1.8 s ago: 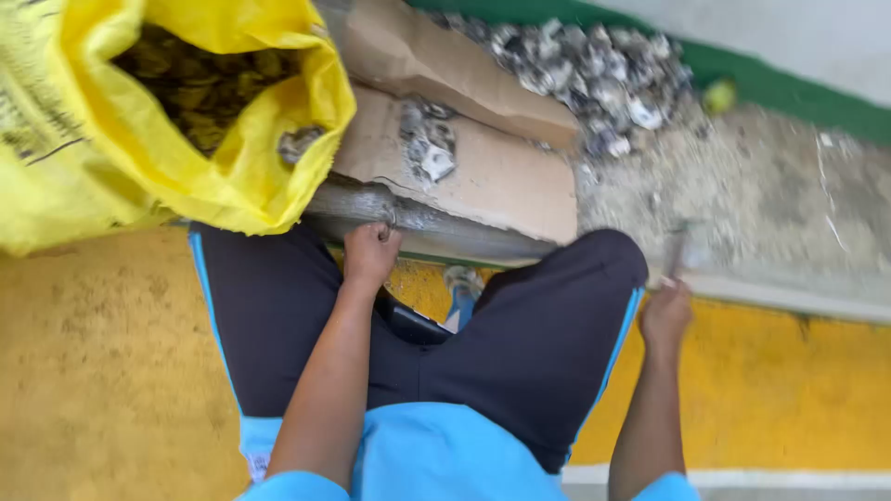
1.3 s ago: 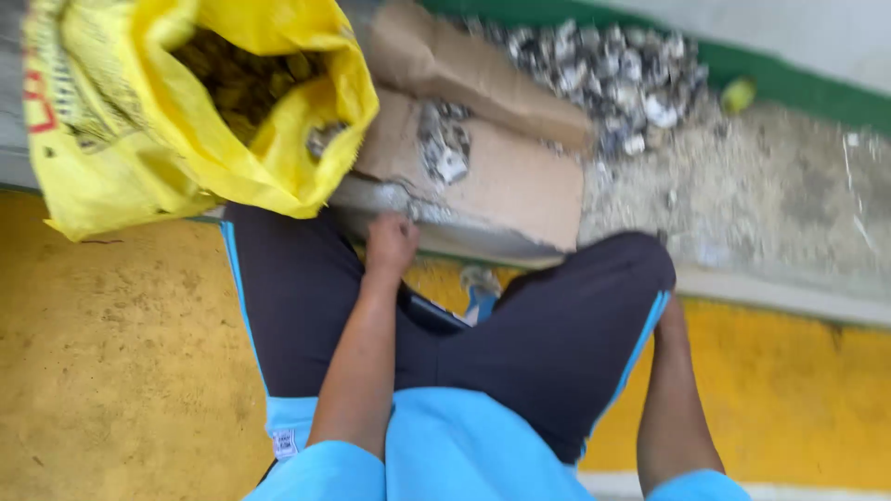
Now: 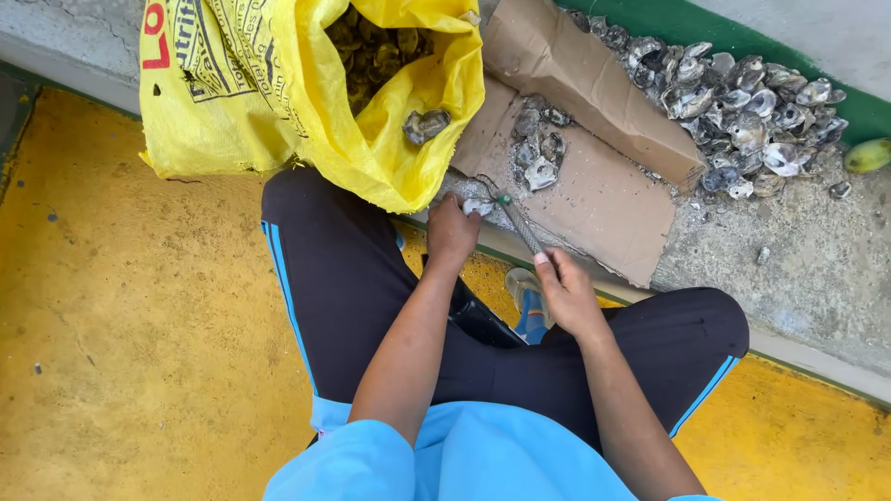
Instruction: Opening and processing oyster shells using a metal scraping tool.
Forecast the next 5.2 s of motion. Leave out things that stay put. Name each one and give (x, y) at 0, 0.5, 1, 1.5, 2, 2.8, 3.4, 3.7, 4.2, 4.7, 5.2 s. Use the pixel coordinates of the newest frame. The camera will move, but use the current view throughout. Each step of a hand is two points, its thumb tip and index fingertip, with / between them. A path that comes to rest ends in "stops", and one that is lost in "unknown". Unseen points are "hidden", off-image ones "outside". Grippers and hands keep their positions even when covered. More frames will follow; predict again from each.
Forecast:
metal rod tool with green-tied spike: (525, 234) (516, 241) (508, 242) (511, 246) (504, 246) (502, 252) (526, 236) (533, 234) (545, 235) (533, 228) (517, 240)
left hand: (477, 212)/(461, 199) (474, 215)/(464, 227) (472, 214)/(465, 225) (465, 217)/(465, 233) (467, 211)/(464, 223) (470, 212)/(467, 226) (467, 209)/(463, 218) (470, 214)/(462, 221) (468, 211)/(462, 223) (474, 227)/(471, 234) (468, 216)/(470, 231)
right hand: (539, 258)/(538, 257) (531, 266)/(534, 260) (524, 267)/(525, 266) (521, 274)/(526, 281) (519, 275)/(524, 272) (523, 276)/(525, 271) (532, 276)/(533, 266) (533, 269)/(533, 260) (541, 272)/(541, 263) (537, 268)/(536, 263) (529, 277)/(529, 271)

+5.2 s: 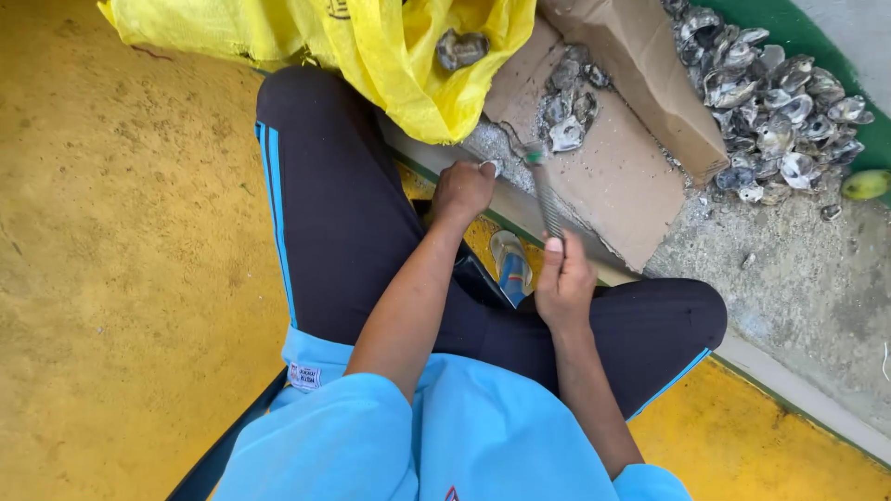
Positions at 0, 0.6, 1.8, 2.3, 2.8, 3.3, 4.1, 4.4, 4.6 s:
metal rod tool with green-tied spike: (547, 198) (571, 193) (523, 208) (531, 199) (554, 193) (522, 206) (537, 197) (544, 198) (551, 182)
right hand: (553, 239)/(550, 233) (566, 234)/(561, 230) (531, 241)/(533, 248) (535, 237)/(541, 246) (550, 236)/(551, 242) (528, 239)/(530, 224) (539, 227)/(550, 210) (540, 233)/(552, 215) (550, 216)/(561, 199)

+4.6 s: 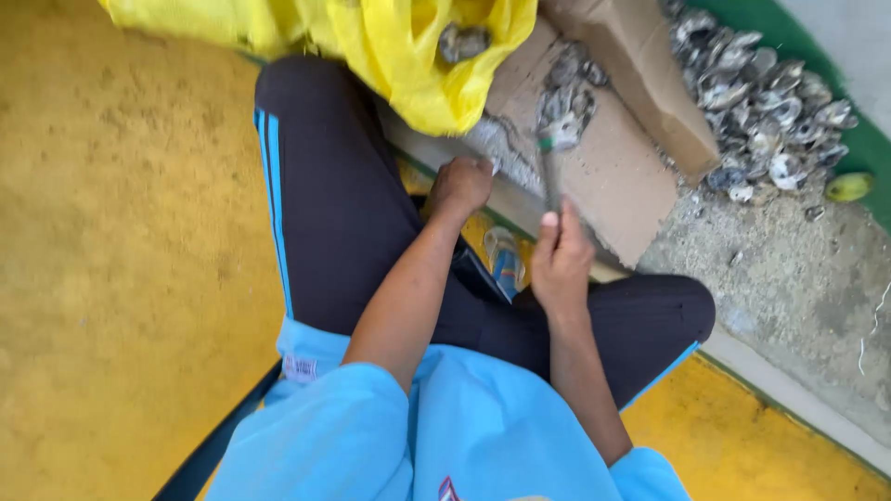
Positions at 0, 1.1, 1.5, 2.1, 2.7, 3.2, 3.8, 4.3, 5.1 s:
metal rod tool with green-tied spike: (551, 181) (515, 206) (531, 199) (542, 205) (668, 229) (686, 271) (708, 274) (821, 364) (793, 301)
small whitish oyster shell: (491, 164) (486, 169) (491, 167) (487, 170) (543, 188) (618, 206) hidden hidden hidden
white oyster shell: (562, 131) (562, 131) (562, 131) (562, 131) (562, 131) (562, 131) (559, 137) (555, 145) (547, 177)
left hand: (484, 164)/(482, 177) (485, 158)/(473, 174) (487, 157)/(481, 177) (485, 152)/(477, 166) (546, 184)/(523, 227) (602, 230)/(567, 224) (555, 161)/(569, 111) (564, 168)/(555, 123) (542, 178)/(558, 155)
right hand: (551, 214)/(560, 197) (536, 235)/(518, 246) (547, 238)/(531, 245) (558, 246)/(537, 251) (676, 267)/(642, 271) (690, 303)/(658, 302) (681, 306)/(675, 300) (780, 365)/(771, 355) (764, 325)/(750, 322)

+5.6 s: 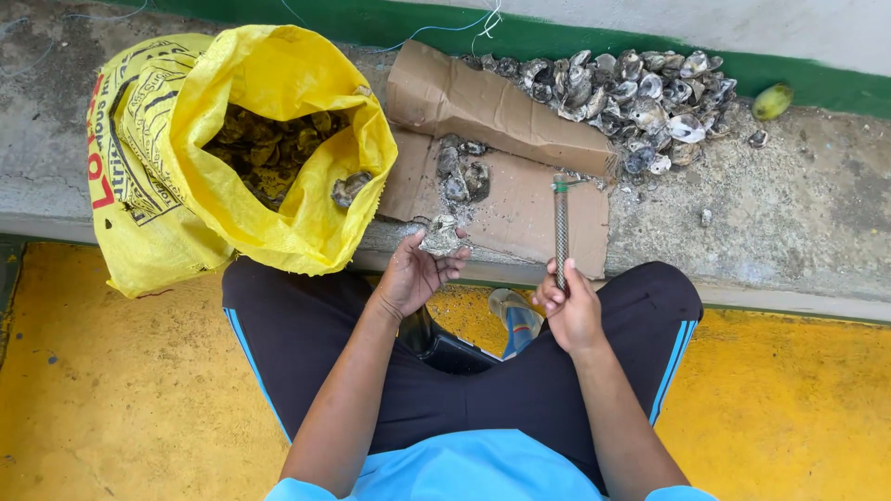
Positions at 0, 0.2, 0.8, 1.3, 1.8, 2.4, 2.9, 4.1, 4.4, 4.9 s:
metal rod tool with green-tied spike: (561, 234) (551, 235) (543, 236) (539, 236) (531, 239) (528, 239) (502, 256) (456, 265) (460, 257) (453, 270)
white oyster shell: (441, 237) (448, 242) (440, 239) (429, 237) (424, 238) (427, 231) (421, 231) (424, 255) stops
left hand: (421, 228)/(461, 231) (442, 252)/(455, 224) (446, 241)/(443, 236) (409, 220)/(435, 241) (414, 229)/(416, 235) (426, 238)/(413, 241) (434, 239)/(411, 224) (433, 255)/(430, 252) stops
right hand: (576, 260)/(554, 269) (565, 259)/(544, 272) (557, 262)/(538, 274) (550, 264)/(534, 277) (536, 270)/(530, 281) (534, 270)/(528, 280) (519, 275)/(501, 287) (475, 284)/(480, 297) (476, 286)/(479, 293) (476, 286)/(482, 288)

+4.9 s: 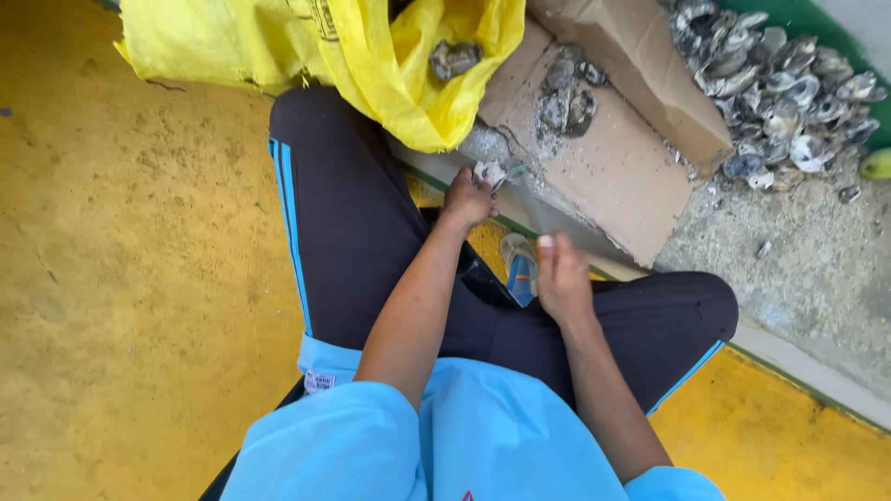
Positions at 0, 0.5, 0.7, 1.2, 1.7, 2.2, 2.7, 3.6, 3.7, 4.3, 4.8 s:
metal rod tool with green-tied spike: (532, 209) (562, 200) (532, 199) (524, 207) (578, 192) (774, 262) (745, 252) (702, 196) (682, 176) (655, 197) (684, 200)
white oyster shell: (489, 174) (491, 178) (488, 173) (486, 173) (487, 171) (680, 111) outside stops
dark gray oyster shell: (579, 113) (579, 113) (579, 113) (579, 113) (579, 113) (579, 113) (588, 102) (596, 164) (593, 185) (579, 228) (586, 236)
left hand: (491, 175)/(485, 171) (491, 178)/(483, 175) (492, 172)/(485, 172) (492, 173)/(481, 172) (490, 176)/(479, 171) (639, 186)/(635, 159) (590, 130)/(586, 74) (590, 177)/(601, 159) (585, 200)/(598, 179) (588, 264)/(593, 206) (580, 267)/(602, 216)
right hand: (554, 237)/(550, 240) (559, 241)/(553, 252) (544, 231)/(546, 243) (544, 233)/(546, 251) (580, 233)/(568, 247) (761, 295)/(726, 291) (738, 286)/(702, 285) (663, 230)/(660, 240) (621, 220)/(637, 207) (590, 246)/(626, 243) (615, 247)/(644, 250)

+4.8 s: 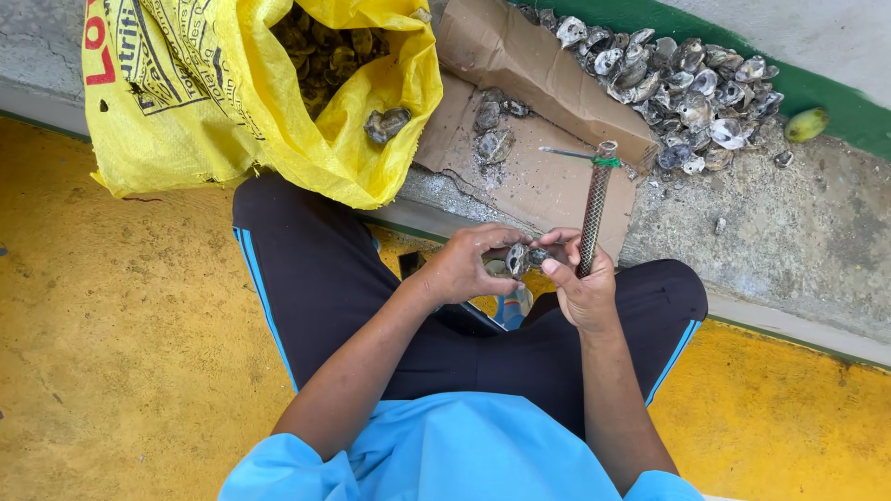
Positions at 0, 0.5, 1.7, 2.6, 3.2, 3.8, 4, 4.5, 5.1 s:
dark gray oyster shell: (522, 259) (498, 236) (491, 230) (515, 234) (517, 242) stops
left hand: (518, 289)/(527, 239) (488, 233)/(513, 217) (505, 250)/(514, 206) (506, 231)/(515, 206) (505, 234)/(519, 226) (508, 241)/(519, 228) (505, 241)/(517, 228) (516, 275)/(521, 228) (512, 274)/(528, 219)
right hand: (547, 265)/(573, 262) (553, 255)/(574, 256) (559, 254)/(574, 264) (538, 248)/(562, 256) (543, 243)/(557, 250) (545, 237)/(564, 252) (549, 234)/(567, 248) (549, 237)/(567, 248) (553, 244)/(572, 251)

